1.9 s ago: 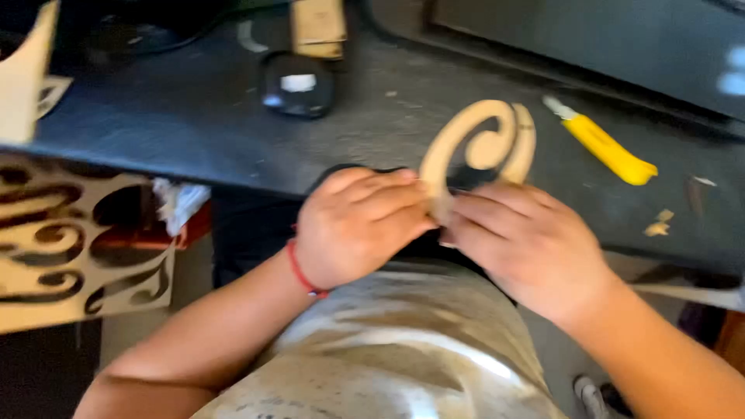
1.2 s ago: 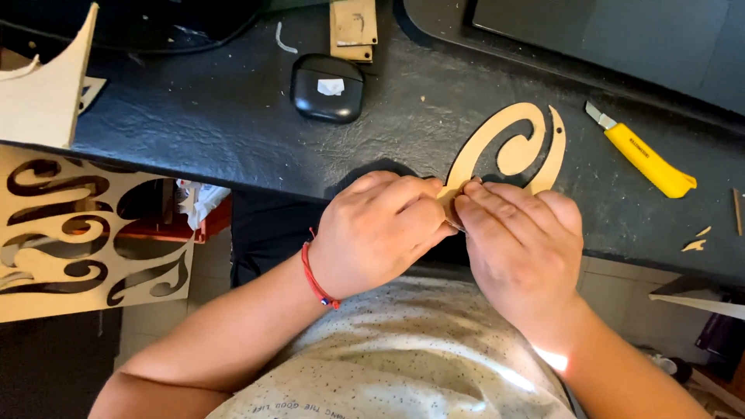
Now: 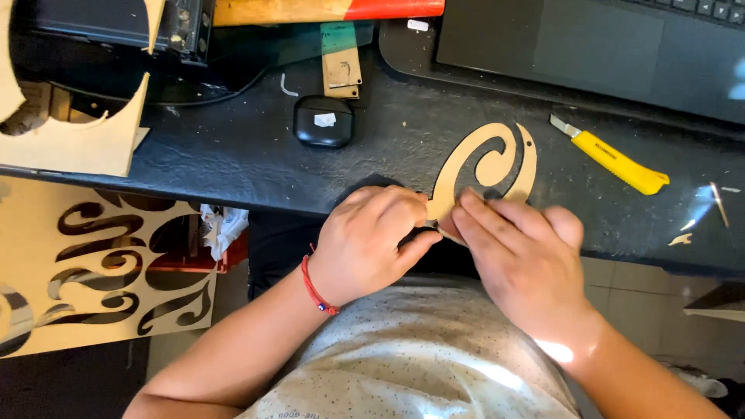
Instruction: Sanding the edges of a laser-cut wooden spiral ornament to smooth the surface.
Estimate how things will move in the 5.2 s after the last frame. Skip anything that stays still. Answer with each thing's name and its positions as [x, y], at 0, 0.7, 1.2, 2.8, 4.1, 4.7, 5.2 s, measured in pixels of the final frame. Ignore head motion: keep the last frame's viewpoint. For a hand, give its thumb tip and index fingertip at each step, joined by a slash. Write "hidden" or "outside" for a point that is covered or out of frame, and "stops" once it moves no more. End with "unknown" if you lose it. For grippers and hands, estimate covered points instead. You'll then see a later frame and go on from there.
wooden spiral ornament: [483, 177] [490, 181] [482, 182] [392, 157] [456, 180] [398, 167] [454, 177]
folded reddish-brown sandpaper: [452, 226] hidden hidden [501, 215] stops
left hand: [441, 233]/[424, 217] [462, 242]/[461, 210] [450, 228]/[453, 203] [359, 209]/[371, 183] [429, 226]/[437, 201] [369, 220]/[376, 188] [425, 225]/[436, 197]
right hand: [462, 232]/[459, 209] [494, 238]/[473, 221] [490, 249]/[483, 214] outside outside outside outside

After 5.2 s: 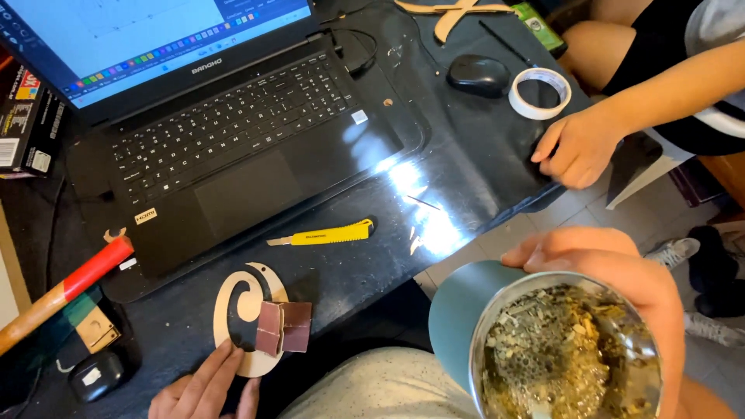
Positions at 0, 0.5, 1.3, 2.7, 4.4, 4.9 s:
wooden spiral ornament: [248, 318] [249, 319] [250, 317] [249, 316] [242, 318] [230, 325]
light blue mate cup with metal straw: [545, 343] [537, 358] [572, 330] [480, 167] stops
left hand: [251, 369]/[237, 347] [252, 374]/[238, 351] [254, 371]/[240, 350] [250, 369]/[236, 347] [247, 377]/[237, 352] [238, 377]/[227, 354]
right hand: [617, 368]/[557, 272] [566, 336]/[538, 303] [577, 298]/[572, 261] [568, 135]/[579, 112] unknown

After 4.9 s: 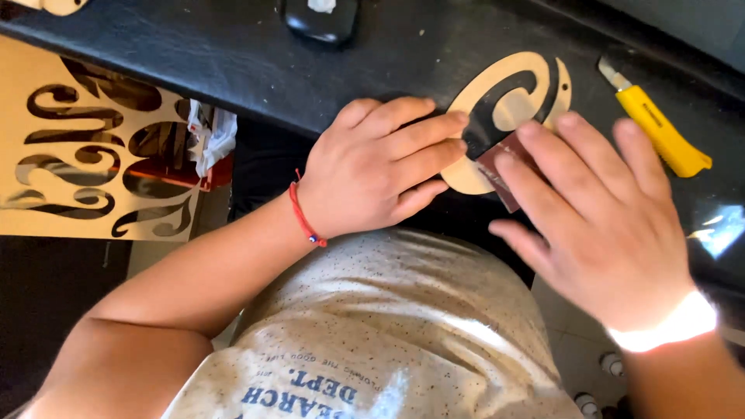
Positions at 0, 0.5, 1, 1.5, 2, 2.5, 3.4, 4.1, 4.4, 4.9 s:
wooden spiral ornament: [506, 122] [504, 121] [491, 126] [480, 149] [529, 263] [491, 289] [435, 259] [445, 231] [423, 182] [431, 159]
folded reddish-brown sandpaper: [508, 166] [526, 175] [521, 171] [525, 213] [594, 254] [540, 245] [514, 231] [521, 222] [499, 211] [547, 107]
left hand: [450, 179]/[462, 145] [444, 174]/[472, 126] [430, 154]/[442, 145] [456, 160]/[469, 169] [533, 273]/[487, 248] [496, 310]/[418, 282] [455, 265]/[370, 256] [451, 209]/[369, 219] [409, 137]/[382, 173] [391, 89]/[379, 132]
right hand: [487, 227]/[506, 164] [503, 198]/[494, 183] [494, 209]/[488, 208] [519, 213]/[520, 214] [604, 278]/[587, 301] [569, 298]/[547, 291] [557, 275]/[517, 254] [530, 248]/[540, 199] [503, 247]/[532, 193] [534, 175]/[582, 101]

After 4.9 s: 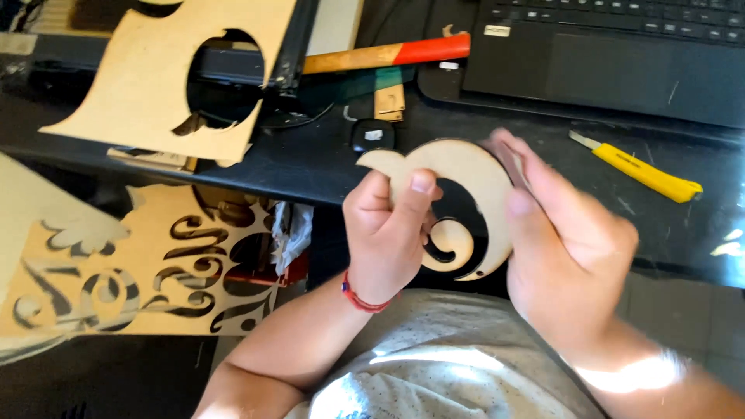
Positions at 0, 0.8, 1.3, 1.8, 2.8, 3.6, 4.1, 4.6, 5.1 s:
wooden spiral ornament: [448, 207] [391, 118] [407, 120] [461, 143] [421, 144] [469, 198] [511, 177] [556, 228] [546, 214]
folded reddish-brown sandpaper: [509, 165] [523, 154] [521, 149] [528, 184] [476, 250] [559, 235] [623, 224] [554, 208] [540, 258]
left hand: [416, 172]/[415, 198] [325, 105]/[361, 119] [349, 102]/[380, 124] [407, 107]/[438, 126] [381, 144]/[402, 151] [421, 163]/[417, 202] [435, 215]/[460, 240] [483, 229]/[481, 267] [445, 262]/[463, 235]
right hand: [509, 202]/[523, 158] [519, 185]/[526, 134] [523, 161]/[518, 120] [534, 163]/[528, 139] [493, 248]/[487, 218] [578, 227]/[587, 213] [653, 215]/[674, 213] [568, 196]/[612, 187] [530, 247]/[524, 239]

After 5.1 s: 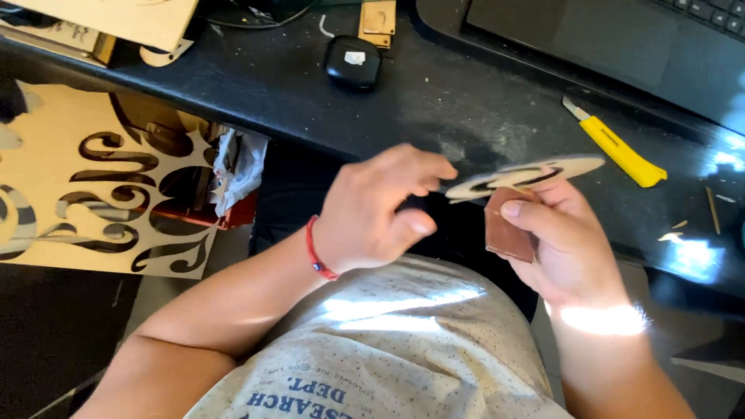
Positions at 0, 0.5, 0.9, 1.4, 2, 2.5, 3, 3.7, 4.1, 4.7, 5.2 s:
wooden spiral ornament: [526, 178] [461, 141] [479, 128] [490, 146] [499, 131] [489, 138] [482, 133] [490, 117] [509, 148] [491, 144] [446, 179]
folded reddish-brown sandpaper: [511, 223] [557, 209] [471, 199] [482, 184] [487, 168] [476, 155] [465, 174] [475, 161] [489, 175] [515, 205] [605, 188]
left hand: [427, 211]/[444, 186] [429, 142]/[395, 170] [440, 165]/[422, 186] [462, 204]/[430, 211] [459, 181]/[433, 206] [465, 195]/[439, 210] [445, 188]/[415, 193] [452, 171]/[417, 189] [474, 201]/[432, 207] [446, 179]/[401, 195] [428, 150]/[390, 166]
right hand: [503, 211]/[499, 202] [557, 207]/[590, 180] [462, 192]/[472, 195] [477, 180]/[483, 169] [508, 189]/[517, 157] [485, 208]/[486, 181] [481, 204]/[461, 183] [485, 206]/[466, 187] [518, 201]/[499, 175] [568, 186]/[541, 168] [645, 186]/[636, 176]

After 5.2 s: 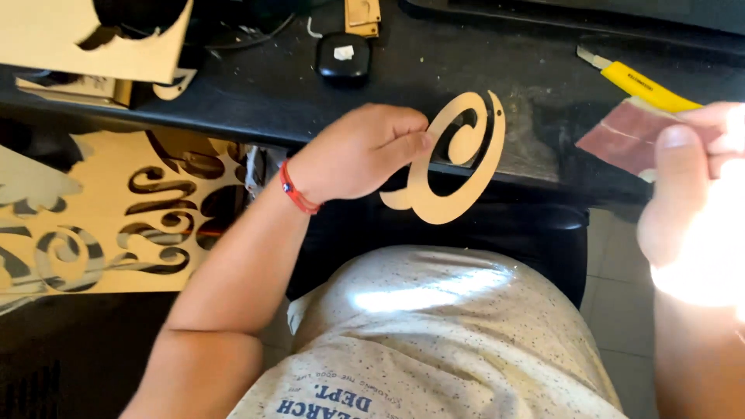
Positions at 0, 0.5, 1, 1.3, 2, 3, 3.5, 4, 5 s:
wooden spiral ornament: [454, 159] [468, 125] [457, 133] [456, 137] [460, 136] [450, 130] [448, 133] [472, 129] [504, 60]
folded reddish-brown sandpaper: [634, 140] [523, 89] [481, 100] [480, 96] [487, 98] [460, 124] [483, 98] [511, 102] [579, 110]
left hand: [431, 132]/[394, 155] [476, 190]/[468, 117] [462, 203]/[462, 148] [461, 206]/[463, 147] [458, 207]/[461, 150] [434, 207]/[436, 159] [425, 210]/[435, 161] [462, 136]/[439, 50] [444, 125]/[457, 112]
right hand: [682, 130]/[671, 120] [530, 106]/[530, 119] [494, 130]/[468, 127] [492, 125]/[463, 119] [496, 140]/[476, 133] [477, 151]/[451, 146] [493, 139]/[459, 126] [553, 159]/[526, 136] [600, 113]/[602, 79]

